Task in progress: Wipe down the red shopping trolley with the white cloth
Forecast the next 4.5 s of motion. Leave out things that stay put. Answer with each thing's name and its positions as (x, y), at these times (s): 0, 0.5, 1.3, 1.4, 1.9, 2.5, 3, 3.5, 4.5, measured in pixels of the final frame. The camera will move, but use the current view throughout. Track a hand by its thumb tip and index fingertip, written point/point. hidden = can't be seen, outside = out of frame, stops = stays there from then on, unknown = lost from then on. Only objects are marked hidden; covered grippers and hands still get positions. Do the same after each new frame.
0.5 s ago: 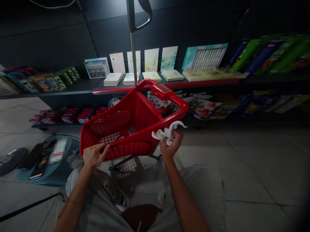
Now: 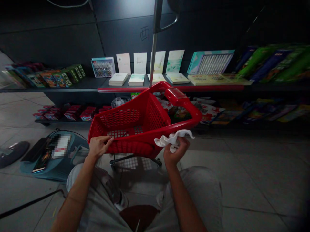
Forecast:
red shopping trolley: (139, 128) (138, 126) (135, 124) (135, 124) (134, 124) (135, 125) (137, 124) (135, 129) (133, 127)
white cloth: (173, 139) (158, 147) (171, 120) (177, 119) (169, 129) (160, 143) (141, 154) (160, 130) (165, 122)
left hand: (112, 139)/(109, 144) (112, 136)/(108, 141) (148, 129)/(143, 132) (146, 131)/(142, 133) (131, 131)/(127, 136) (125, 131)/(120, 137) (126, 144)/(132, 146) (110, 140)/(116, 146) (107, 136)/(113, 142)
right hand: (169, 143)/(175, 137) (158, 150)/(161, 145) (180, 123)/(175, 119) (187, 120)/(182, 116) (178, 120)/(173, 121) (166, 138)/(158, 136) (151, 157)/(138, 155) (170, 127)/(164, 128) (176, 123)/(168, 120)

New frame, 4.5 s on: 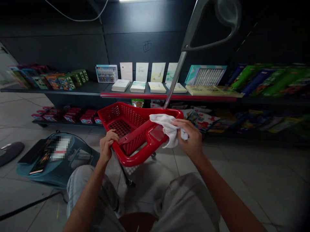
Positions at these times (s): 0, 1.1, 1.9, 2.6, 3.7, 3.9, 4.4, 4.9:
red shopping trolley: (137, 132) (135, 132) (131, 135) (134, 137) (134, 136) stops
white cloth: (168, 128) (154, 133) (138, 147) (117, 141) (135, 136) (153, 138) (127, 134) (152, 136)
left hand: (112, 140)/(118, 145) (136, 156)/(124, 162) (122, 156)/(115, 163) (122, 148)/(117, 160) (115, 145)/(109, 158) stops
right hand: (178, 130)/(171, 127) (165, 134)/(156, 128) (149, 147)/(136, 144) (126, 141)/(118, 143) (145, 136)/(138, 139) (160, 135)/(151, 139) (137, 133)/(130, 137) (161, 136)/(151, 137)

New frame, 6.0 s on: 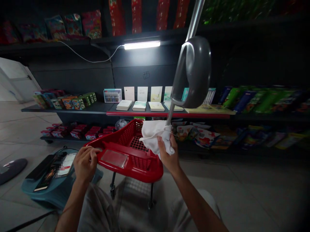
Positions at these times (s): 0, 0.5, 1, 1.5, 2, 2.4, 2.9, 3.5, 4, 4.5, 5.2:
red shopping trolley: (131, 151) (130, 155) (131, 158) (143, 160) (136, 180) (149, 163) (141, 162) (150, 166) (154, 156) (152, 158) (145, 151)
white cloth: (157, 136) (152, 154) (145, 152) (125, 96) hidden hidden outside (107, 136) (115, 157) (109, 142) (128, 164)
left hand: (95, 151)/(100, 152) (105, 159)/(112, 153) (122, 185)/(128, 170) (123, 176)/(121, 189) outside/(23, 53) (24, 52)/(57, 85) (57, 46)/(71, 71) (65, 73)/(56, 45) (94, 136)/(68, 115) (121, 162)/(120, 159) (111, 152)/(113, 152)
right hand: (158, 137)/(160, 137) (154, 156)/(154, 152) (145, 151)/(147, 147) (131, 91)/(132, 88) unknown

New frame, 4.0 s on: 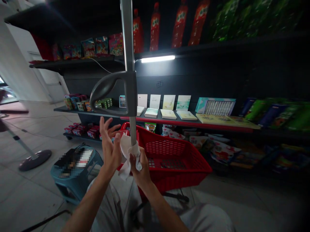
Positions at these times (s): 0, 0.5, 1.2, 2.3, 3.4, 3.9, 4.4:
red shopping trolley: (164, 158) (161, 160) (155, 154) (152, 151) (152, 148) (151, 149) (149, 147)
white cloth: (130, 155) (128, 141) (139, 164) (145, 161) (150, 158) (175, 163) (165, 169)
left hand: (119, 135)/(103, 118) (133, 161)/(132, 158) (126, 151)/(127, 151) (125, 147)/(123, 144) (145, 164)/(146, 157) (147, 157)/(145, 156) (144, 154)/(143, 153)
right hand: (132, 155)/(133, 151) (129, 140)/(130, 136) (143, 166)/(137, 160) (152, 169)/(146, 157) (156, 171)/(152, 156) (178, 171)/(180, 159) (153, 170)/(162, 163)

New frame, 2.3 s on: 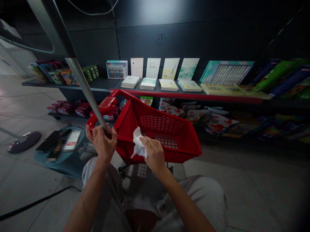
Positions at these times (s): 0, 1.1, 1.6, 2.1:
red shopping trolley: (148, 132) (148, 129) (146, 129) (143, 127)
white cloth: (139, 143) (145, 139) (174, 142) (162, 148)
left hand: (113, 130)/(109, 127) (139, 148)/(141, 140) (141, 138)/(139, 137) (138, 135)/(137, 134)
right hand: (148, 151)/(140, 139) (152, 152)/(147, 137) (176, 150)/(180, 138) (149, 149)/(158, 142)

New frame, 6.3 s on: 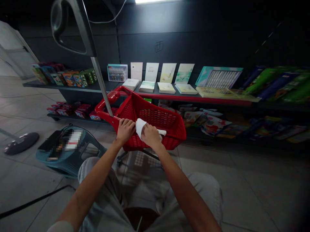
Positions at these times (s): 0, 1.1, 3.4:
red shopping trolley: (144, 122) (140, 124) (145, 130)
white cloth: (145, 129) (149, 141) (146, 164)
left hand: (136, 127)/(136, 126) (131, 127)/(129, 126) (132, 141)/(128, 128)
right hand: (144, 130)/(144, 128) (150, 147)/(152, 146) (149, 165)/(145, 164)

